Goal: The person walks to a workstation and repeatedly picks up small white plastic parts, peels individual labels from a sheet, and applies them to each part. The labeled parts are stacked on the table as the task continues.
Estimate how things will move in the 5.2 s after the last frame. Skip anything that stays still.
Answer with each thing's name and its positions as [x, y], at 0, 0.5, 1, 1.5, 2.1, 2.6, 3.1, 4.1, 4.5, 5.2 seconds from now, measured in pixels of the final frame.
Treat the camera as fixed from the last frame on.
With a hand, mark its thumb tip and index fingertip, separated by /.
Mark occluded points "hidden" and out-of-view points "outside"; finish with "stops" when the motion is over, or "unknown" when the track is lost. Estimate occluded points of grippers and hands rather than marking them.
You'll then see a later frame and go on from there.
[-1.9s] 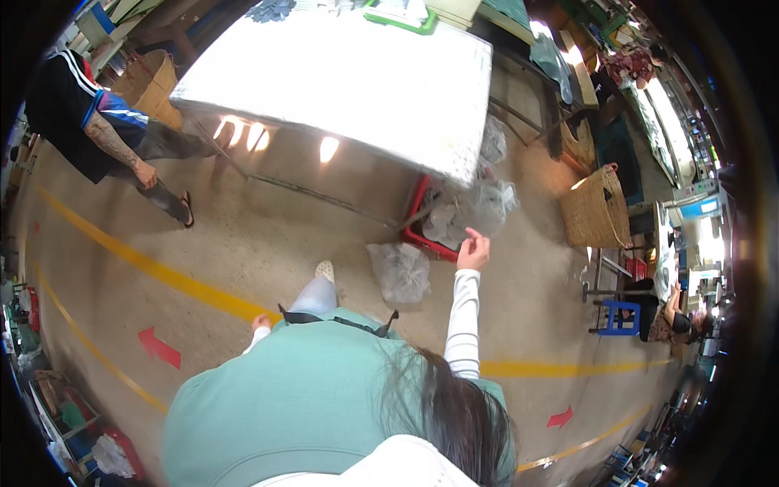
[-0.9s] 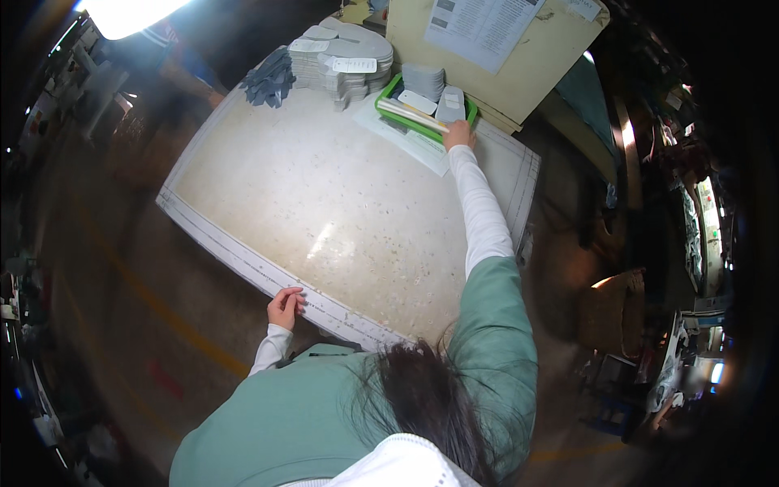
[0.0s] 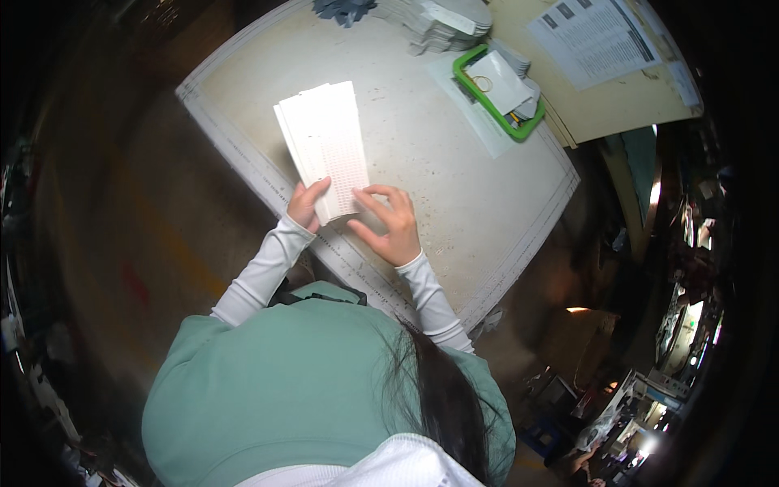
stack of pink label sheets: [324, 149] [179, 215] [167, 197] [191, 189] [314, 156] [311, 153] [315, 144] [287, 142] [292, 158] [287, 164]
single pink label sheet: hidden hidden hidden hidden [400, 150] [400, 150] [400, 150] [401, 144] [436, 137] [496, 76]
left hand: [328, 178]/[333, 164] [212, 232]/[212, 216] [182, 219]/[181, 203] [202, 217]/[202, 196] [273, 175]/[272, 157] [269, 170]/[268, 150] [289, 166]/[282, 142] [276, 162]/[270, 143] [278, 181]/[269, 157] [268, 179]/[272, 170]
right hand: [356, 220]/[358, 191] [215, 217]/[213, 201] [205, 170]/[205, 163] [479, 92]/[486, 88] [473, 78]/[479, 88] [446, 126]/[449, 117] [343, 173]/[365, 147] [362, 182]/[395, 165] [466, 166]/[471, 162] [516, 96]/[520, 94]

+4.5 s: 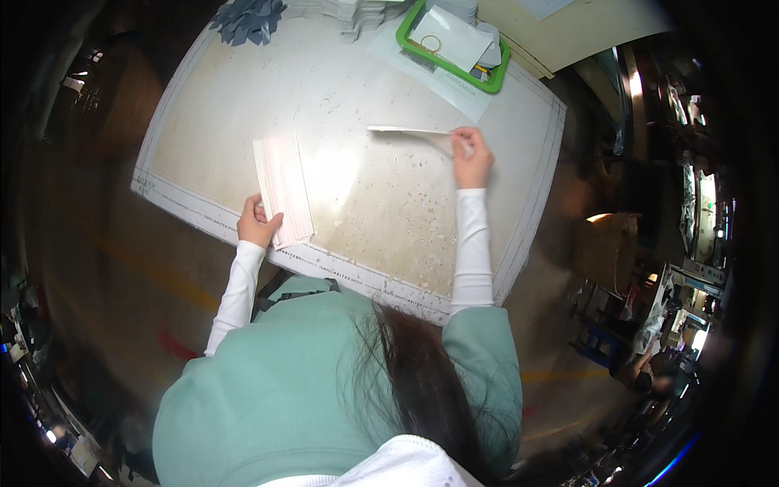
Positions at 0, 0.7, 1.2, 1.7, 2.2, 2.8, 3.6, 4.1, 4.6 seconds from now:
stack of pink label sheets: [282, 191] [280, 200] [279, 198] [270, 201] [225, 221] [153, 334] [112, 374] [93, 380] [85, 386]
single pink label sheet: [416, 134] [451, 40] [471, 56] [471, 56] [471, 56] hidden hidden hidden hidden
bunch of yellow rubber bands: hidden hidden hidden [437, 47] [405, 28] [80, 272] [57, 332] [58, 357] [57, 363]
left hand: [279, 217]/[260, 197] [270, 219]/[269, 208] [268, 216]/[267, 208] [260, 219]/[260, 210] [219, 243]/[219, 230] [158, 344]/[161, 340] [113, 376]/[119, 377] [92, 379]/[97, 381] [84, 387]/[88, 388]
right hand: [452, 138]/[455, 132] [474, 44]/[478, 40] [400, 37]/[416, 43] [443, 41]/[444, 34] [428, 23]/[427, 17] [104, 217]/[100, 217] [67, 309]/[69, 310] [64, 340]/[66, 339] [63, 352]/[65, 351]

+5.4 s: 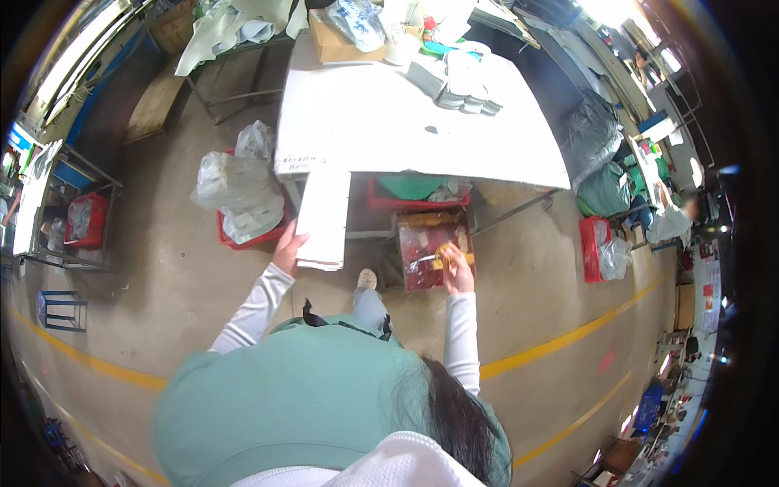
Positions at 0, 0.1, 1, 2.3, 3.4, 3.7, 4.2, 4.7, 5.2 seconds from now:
stack of pink label sheets: [324, 217] [320, 198] [314, 128] [325, 129] [365, 102] stops
bunch of yellow rubber bands: [446, 253] [453, 207] [377, 71] stops
thick stack of white T-shaped parts: [426, 75] [426, 75] [426, 75] [426, 75] [429, 71] [430, 86] [458, 126] [449, 113] [449, 116]
left hand: [306, 236]/[307, 217] [306, 219]/[303, 200] [321, 153]/[297, 141] [303, 156]/[279, 138] [423, 65]/[413, 75] [429, 92]/[407, 78] [454, 154]/[444, 108] [419, 113]/[403, 105] [346, 128]/[332, 132]
right hand: [448, 252]/[446, 244] [457, 207]/[453, 200] [384, 80]/[385, 76] [463, 160]/[461, 142] [465, 166]/[462, 160] [474, 159]/[471, 145] [448, 152]/[445, 114] [458, 112]/[444, 113] [474, 114]/[470, 110]

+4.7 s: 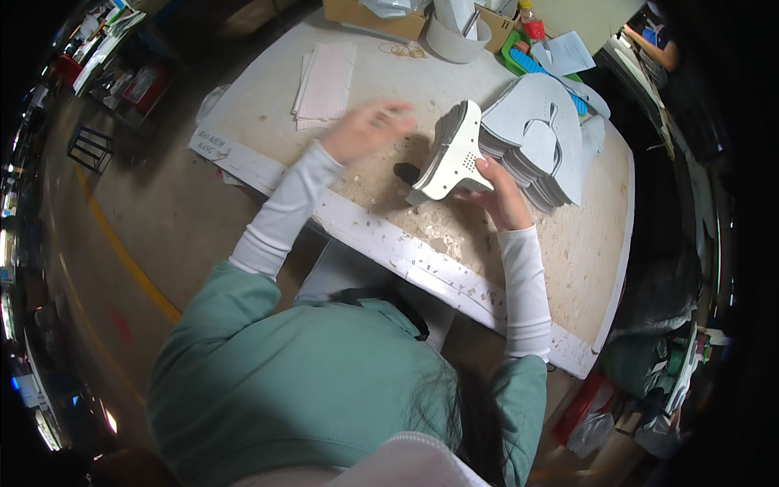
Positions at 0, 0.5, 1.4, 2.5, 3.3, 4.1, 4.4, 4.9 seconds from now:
left hand: [402, 131]/[396, 112] [312, 115]/[293, 113] [414, 222]/[417, 217] [408, 216]/[411, 220] [400, 217]/[403, 216] [463, 167]/[467, 146] [460, 147]/[472, 139] [458, 149]/[469, 135]
right hand: [475, 163]/[461, 154] [506, 183]/[506, 171] [446, 222]/[446, 211] [429, 222]/[434, 197] [433, 219]/[449, 188] [491, 159]/[493, 158] [477, 166]/[478, 162] [477, 166]/[485, 155]

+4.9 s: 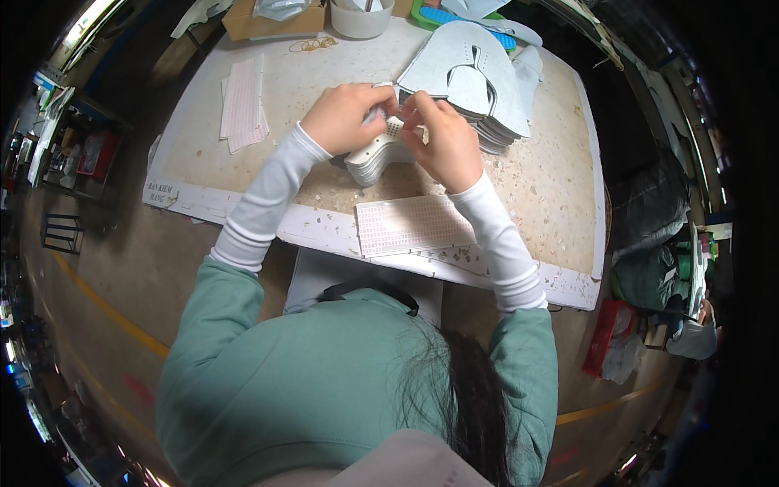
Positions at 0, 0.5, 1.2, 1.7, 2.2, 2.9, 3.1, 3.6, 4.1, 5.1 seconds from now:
single pink label sheet: [419, 225] [419, 225] [419, 225] [419, 225] [419, 225] [422, 217] [397, 216] [374, 227] [376, 231] [375, 236]
thin stack of white T-shaped parts: hidden hidden hidden hidden [385, 109] [299, 116] stops
left hand: [384, 121]/[391, 104] [384, 125]/[392, 111] [389, 135]/[391, 118] [384, 126]/[388, 116] [383, 123]/[395, 94] [331, 133]/[339, 104] [413, 201]/[418, 169] [393, 202]/[387, 200] [390, 206]/[387, 206] [391, 211]/[390, 211]
right hand: [408, 130]/[411, 117] [409, 130]/[410, 121] [413, 130]/[410, 109] [403, 129]/[412, 114] [454, 139]/[463, 129] [480, 193]/[481, 181] [444, 187]/[452, 161] [423, 194]/[426, 183] [430, 199]/[432, 191] [425, 207]/[423, 168]

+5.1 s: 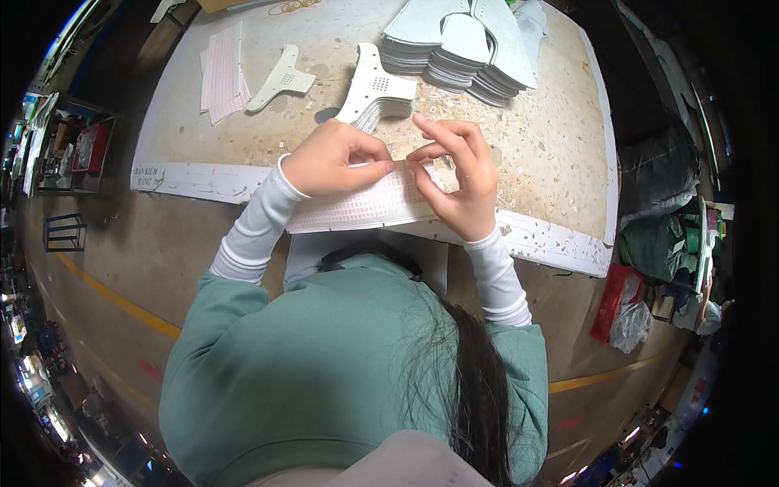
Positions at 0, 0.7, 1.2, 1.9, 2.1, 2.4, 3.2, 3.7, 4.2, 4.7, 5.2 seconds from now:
single pink label sheet: [368, 198] [394, 187] [379, 180] stops
left hand: [384, 169]/[384, 170] [411, 158]/[409, 152] [382, 96]/[375, 77] [373, 83]/[381, 64] [370, 86]/[377, 70] [373, 85]/[377, 70] [374, 90]/[376, 73] [380, 96]/[381, 74] [378, 95]/[380, 77] [378, 93]/[384, 71] [379, 95]/[388, 74]
right hand: [422, 164]/[416, 120] [448, 130]/[461, 89] [404, 87]/[407, 84] [397, 92]/[397, 88] [415, 77]/[412, 68] [398, 89]/[398, 71] [415, 76]/[416, 57] [419, 74]/[423, 58] [413, 81]/[409, 57] [405, 86]/[374, 35] [401, 88]/[377, 37]

